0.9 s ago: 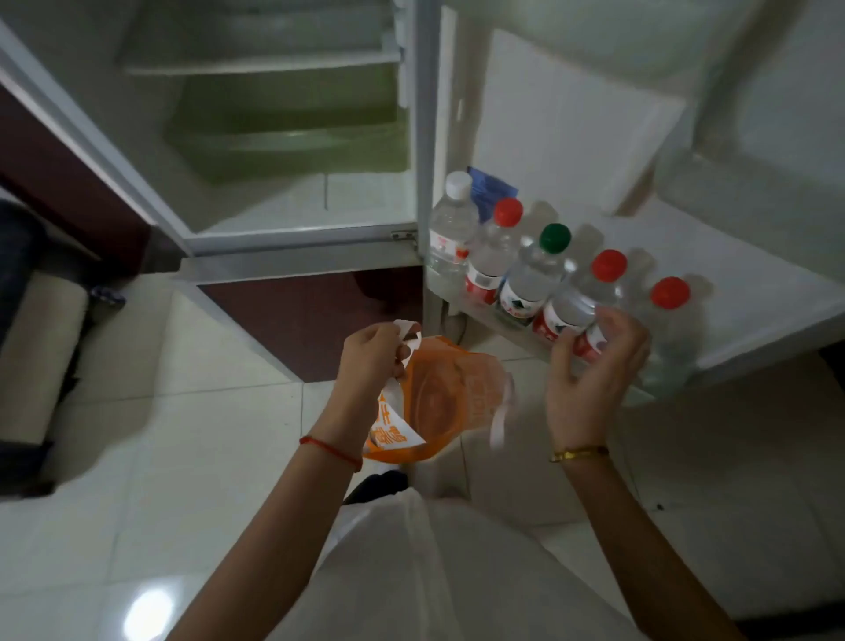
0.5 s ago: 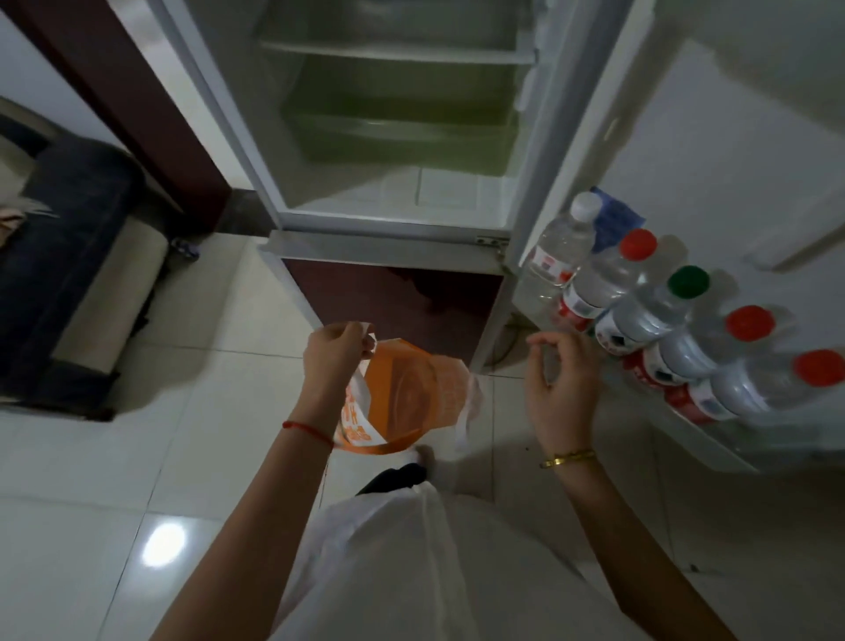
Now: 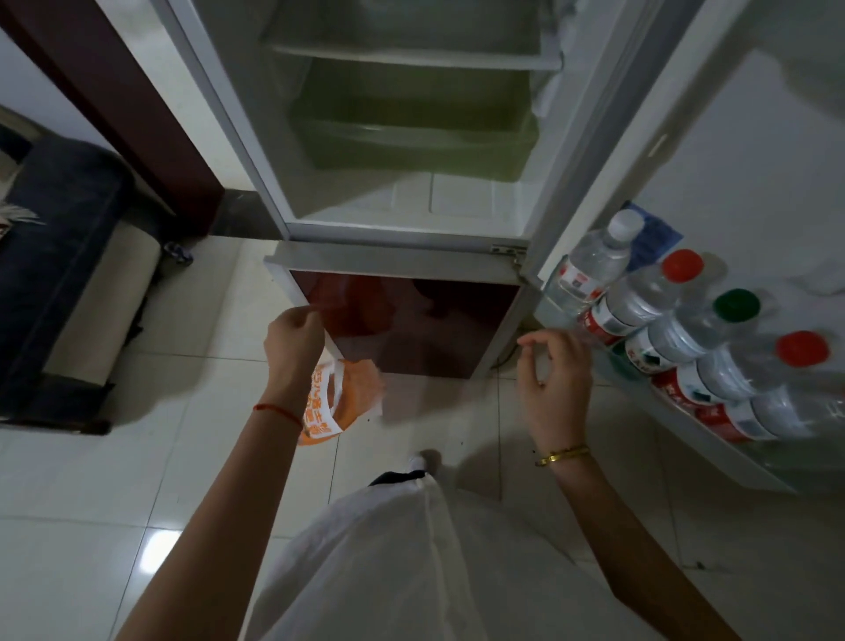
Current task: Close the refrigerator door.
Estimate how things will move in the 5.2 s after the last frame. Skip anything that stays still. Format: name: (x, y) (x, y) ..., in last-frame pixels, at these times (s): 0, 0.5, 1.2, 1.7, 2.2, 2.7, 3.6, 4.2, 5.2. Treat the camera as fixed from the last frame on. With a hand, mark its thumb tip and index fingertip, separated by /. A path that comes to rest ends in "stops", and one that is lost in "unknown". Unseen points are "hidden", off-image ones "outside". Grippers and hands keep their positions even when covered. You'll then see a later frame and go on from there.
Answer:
orange and white tote bag: (337, 399) (315, 406) stops
maroon refrigerator door with white inner shelves: (746, 211) (746, 211) (746, 211) (746, 211) (746, 211) outside outside (689, 232) (417, 49)
left hand: (312, 318)/(322, 310) (399, 247)/(412, 232) (546, 263)/(569, 240) outside outside outside unknown
right hand: (530, 350)/(523, 345) (562, 331)/(566, 312) (699, 368)/(722, 344) outside outside outside outside outside (260, 443)/(245, 332)

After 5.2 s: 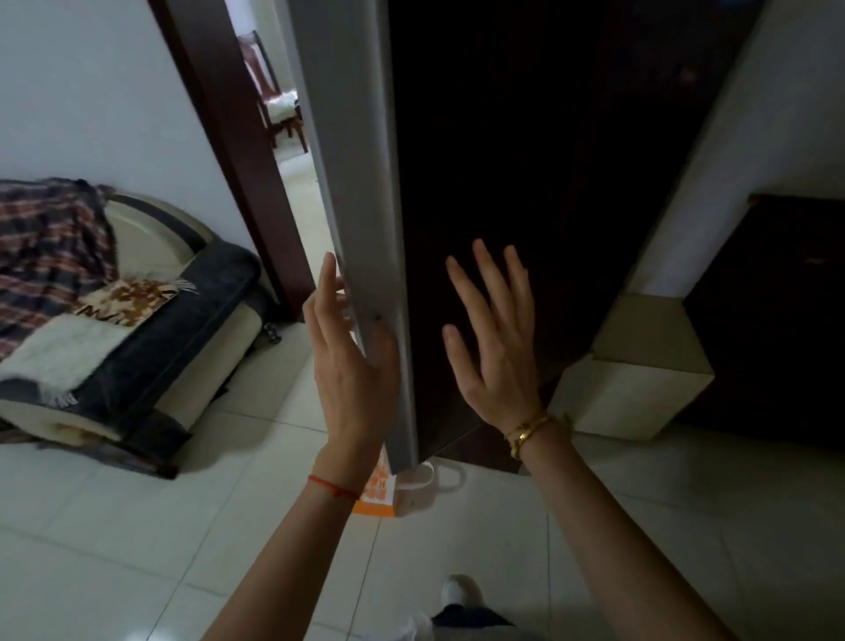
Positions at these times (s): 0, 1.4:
maroon refrigerator door with white inner shelves: (508, 185) (510, 117)
left hand: (381, 314)/(323, 260) (406, 196)/(367, 135)
right hand: (448, 317)/(456, 258) (421, 186)/(428, 139)

